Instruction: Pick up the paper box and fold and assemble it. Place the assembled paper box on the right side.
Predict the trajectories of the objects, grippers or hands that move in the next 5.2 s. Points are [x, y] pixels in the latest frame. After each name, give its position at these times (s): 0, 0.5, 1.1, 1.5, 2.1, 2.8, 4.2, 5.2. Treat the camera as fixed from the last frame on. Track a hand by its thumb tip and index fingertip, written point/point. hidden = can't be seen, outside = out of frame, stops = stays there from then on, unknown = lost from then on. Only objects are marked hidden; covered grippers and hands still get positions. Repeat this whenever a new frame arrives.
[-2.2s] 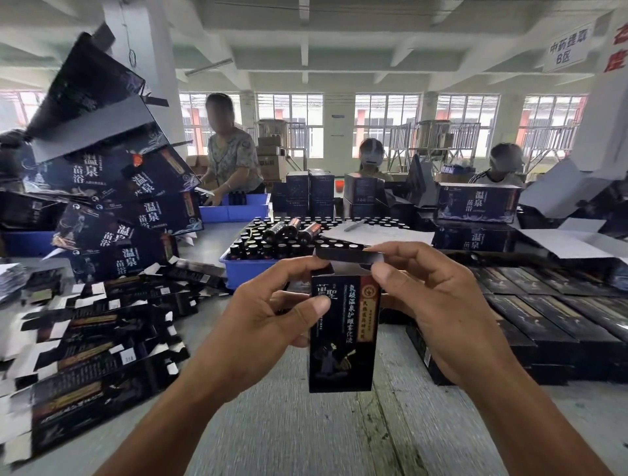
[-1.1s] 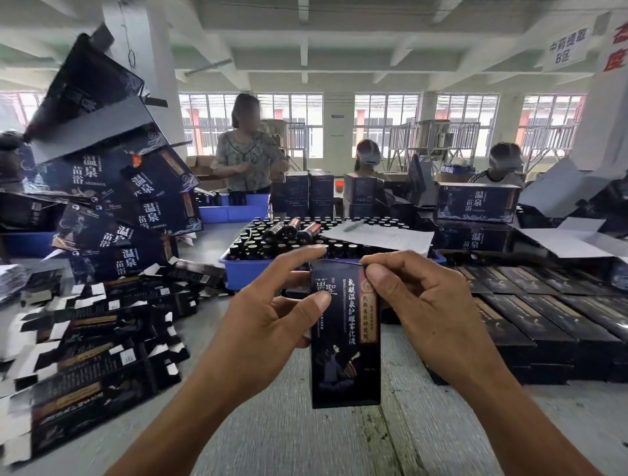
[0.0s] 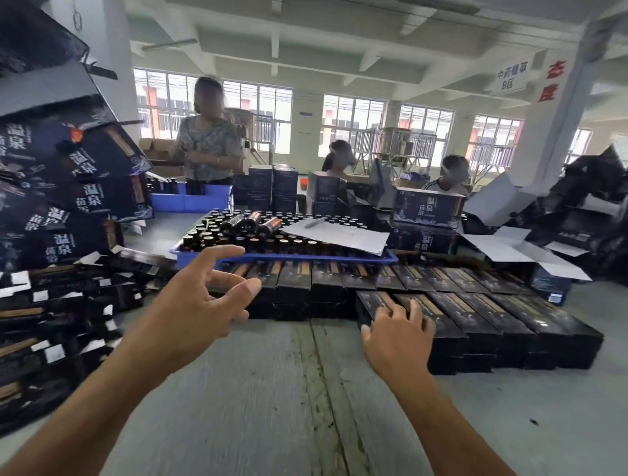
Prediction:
black printed paper box: [385, 310] [356, 315] [356, 315] [356, 315] hidden hidden hidden hidden
black printed paper box: [29, 398] [29, 398] [2, 403] outside [183, 286] [264, 305] [259, 292] [266, 292]
left hand: [256, 278]/[250, 249] [238, 332]/[234, 296] [64, 408]/[51, 352] [59, 399]/[40, 335] [224, 307]/[213, 235] [277, 348]/[306, 276] [280, 332]/[292, 270] [295, 334]/[293, 251]
right hand: [364, 324]/[380, 312] [284, 396]/[286, 366] [282, 384]/[287, 370] [276, 378]/[281, 367] [306, 278]/[303, 279] [314, 290]/[298, 287] [295, 312]/[292, 260] [303, 286]/[301, 278]

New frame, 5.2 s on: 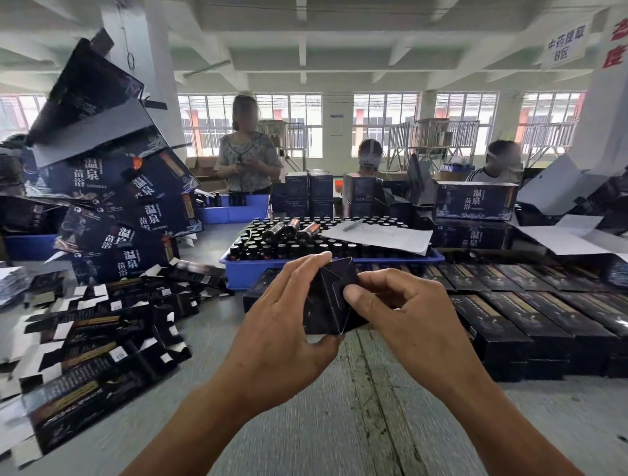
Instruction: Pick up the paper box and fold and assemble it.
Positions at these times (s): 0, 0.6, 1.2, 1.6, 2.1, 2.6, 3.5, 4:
black printed paper box: [314, 299] [318, 302] [331, 277] [312, 285] [334, 315] [336, 324] [335, 327] [333, 332]
left hand: [343, 340]/[336, 257] [351, 343]/[340, 263] [330, 315]/[323, 237] [292, 265]/[275, 230] [332, 296]/[315, 238] [318, 293]/[327, 265] [326, 300]/[322, 265] [309, 276]/[323, 245]
right hand: [348, 292]/[346, 283] [350, 292]/[348, 283] [364, 293]/[378, 245] [334, 335]/[336, 294] [371, 276]/[373, 227] [366, 284]/[370, 241] [375, 281]/[365, 264] [363, 286]/[359, 273]

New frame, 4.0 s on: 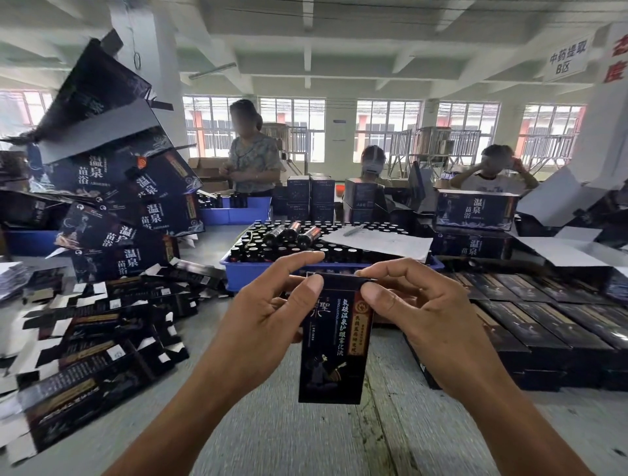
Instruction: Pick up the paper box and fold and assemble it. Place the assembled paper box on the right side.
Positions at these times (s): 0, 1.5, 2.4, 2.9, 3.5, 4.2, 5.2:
black printed paper box: [335, 337] [345, 340] [391, 343] [389, 365] stops
black printed paper box: [84, 393] [84, 393] [84, 393] [84, 393] [94, 384] [154, 276] [311, 315]
left hand: [312, 280]/[326, 250] [321, 297]/[336, 274] [296, 293]/[295, 275] [124, 246]/[121, 241] [135, 398]/[123, 343] [186, 296]/[162, 234] [327, 358]/[342, 264]
right hand: [365, 292]/[362, 279] [371, 287]/[364, 269] [383, 364]/[392, 347] [320, 401]/[317, 388] [326, 415]/[324, 398] [321, 402]/[317, 390] [355, 303]/[343, 275]

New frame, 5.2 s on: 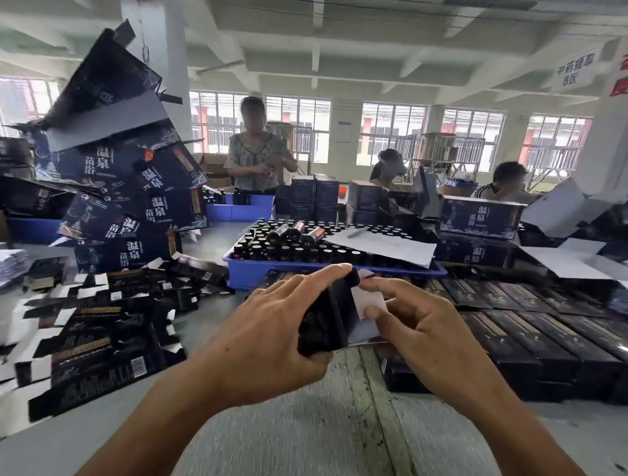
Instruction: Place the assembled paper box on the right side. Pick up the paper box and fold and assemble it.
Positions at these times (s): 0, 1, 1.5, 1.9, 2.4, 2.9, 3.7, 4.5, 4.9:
black printed paper box: [319, 316] [326, 312] [322, 310] [319, 305] [324, 305] [329, 310] [334, 315] [329, 282] [344, 329]
left hand: [334, 360]/[354, 266] [357, 367]/[361, 288] [345, 364]/[360, 284] [340, 353]/[353, 285] [346, 356]/[362, 293] [357, 366]/[361, 265] [358, 367]/[365, 265] [309, 267]/[302, 225] [338, 321]/[338, 253]
right hand: [365, 306]/[354, 277] [373, 295]/[376, 249] [374, 305]/[351, 289] [356, 323]/[352, 274] [360, 313]/[379, 269] [365, 302]/[367, 273] [362, 306]/[363, 298] [356, 348]/[354, 299] [388, 289]/[396, 239]

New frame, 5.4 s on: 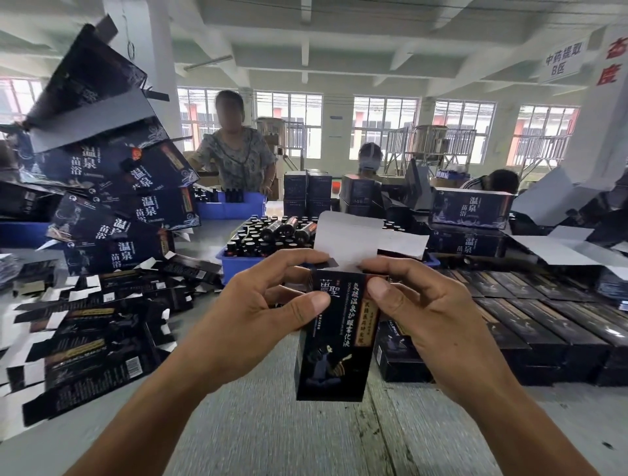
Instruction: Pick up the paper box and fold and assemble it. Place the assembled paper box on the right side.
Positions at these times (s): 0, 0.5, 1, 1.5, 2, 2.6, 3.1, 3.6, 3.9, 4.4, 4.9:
black printed paper box: [336, 331] [334, 328] [339, 336] [337, 345] [338, 348] [320, 361] [327, 343] [388, 327] [465, 323] stops
black printed paper box: [86, 379] [86, 379] [86, 379] [86, 379] [86, 379] [86, 379] [86, 379] [86, 379] [86, 379] [86, 381] [128, 313]
left hand: [323, 301]/[332, 261] [321, 299]/[332, 261] [326, 304]/[320, 253] [318, 274]/[336, 249] [318, 284]/[340, 263] [290, 287]/[297, 293] [294, 300]/[294, 300] [314, 331]/[308, 317] [240, 326]/[230, 296] [116, 387]/[98, 345] [143, 343]/[126, 299]
right hand: [378, 290]/[364, 266] [378, 290]/[369, 257] [384, 281]/[372, 260] [376, 289]/[364, 270] [380, 283]/[365, 271] [287, 390]/[288, 334] [305, 378]/[311, 332] [354, 358]/[364, 326] [290, 404]/[303, 403] [316, 428]/[317, 406] [305, 408]/[305, 386]

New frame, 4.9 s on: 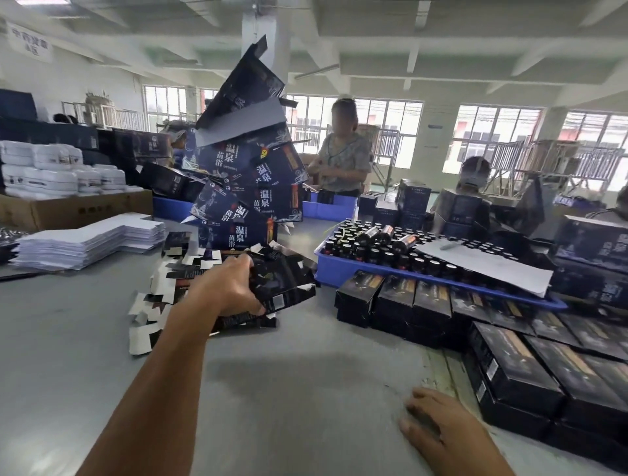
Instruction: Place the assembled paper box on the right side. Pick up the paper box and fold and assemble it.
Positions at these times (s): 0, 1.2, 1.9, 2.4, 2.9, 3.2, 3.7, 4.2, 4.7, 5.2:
black printed paper box: [257, 288] [458, 318] [463, 320] [457, 318] [464, 319] [462, 314] [475, 320] [479, 326] [509, 283] [489, 317]
left hand: [262, 316]/[252, 275] [468, 378]/[474, 270] [467, 374]/[494, 311] [451, 365]/[484, 304] [461, 367]/[487, 315] [458, 360]/[482, 311] [474, 376]/[490, 267] [477, 381]/[495, 281] [458, 307]/[455, 240] [455, 296]/[446, 234]
right hand: [399, 422]/[398, 399] [496, 330]/[483, 290] [500, 323]/[508, 289] [500, 320]/[482, 299] [487, 335]/[494, 294] [484, 334]/[507, 301] [496, 323]/[499, 297] [497, 327]/[495, 316] [514, 345]/[513, 293] [521, 318]/[532, 268]

